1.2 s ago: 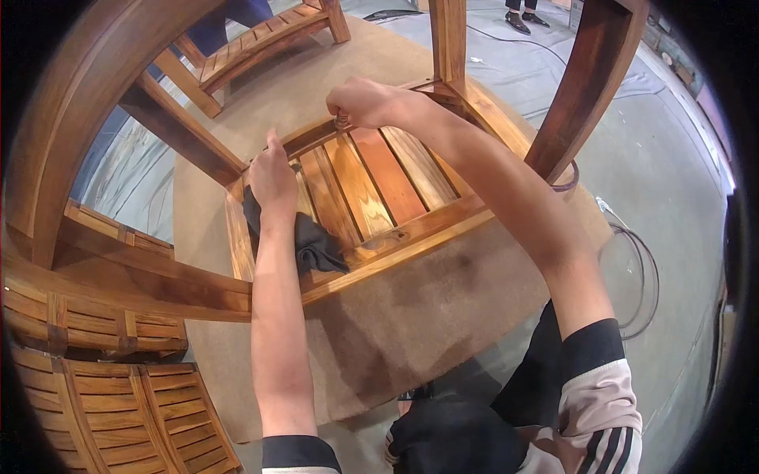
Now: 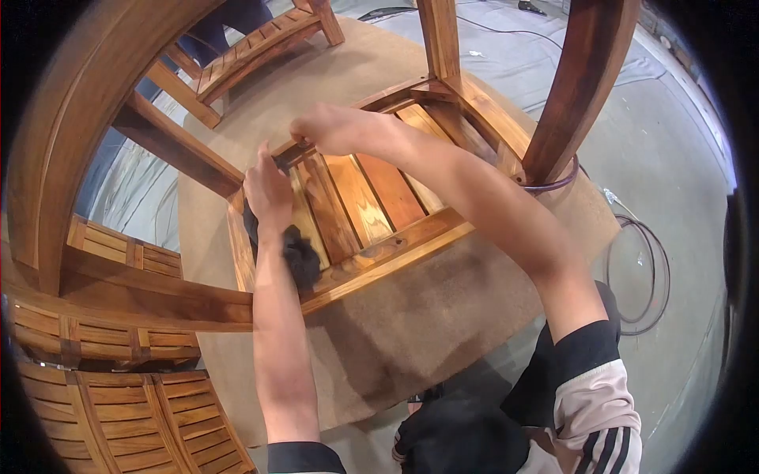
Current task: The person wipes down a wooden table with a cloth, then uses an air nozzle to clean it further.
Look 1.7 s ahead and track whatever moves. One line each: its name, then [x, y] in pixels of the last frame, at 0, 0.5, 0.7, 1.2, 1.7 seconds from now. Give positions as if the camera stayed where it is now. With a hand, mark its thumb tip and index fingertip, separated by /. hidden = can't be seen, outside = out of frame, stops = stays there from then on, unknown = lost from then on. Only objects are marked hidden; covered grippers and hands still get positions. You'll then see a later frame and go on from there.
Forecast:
black cloth: [294, 251] [276, 207] [304, 189] [305, 194] [298, 190]
small metal hand tool: [301, 140] [378, 144] [378, 110] [309, 69] [390, 61]
left hand: [275, 171]/[265, 142] [336, 143]/[336, 112] [391, 107]/[388, 95] [349, 155]/[330, 142] [279, 172]/[287, 153]
right hand: [315, 137]/[305, 138] [406, 146]/[387, 140] [432, 113]/[395, 104] [353, 74]/[332, 69] [436, 67]/[412, 57]

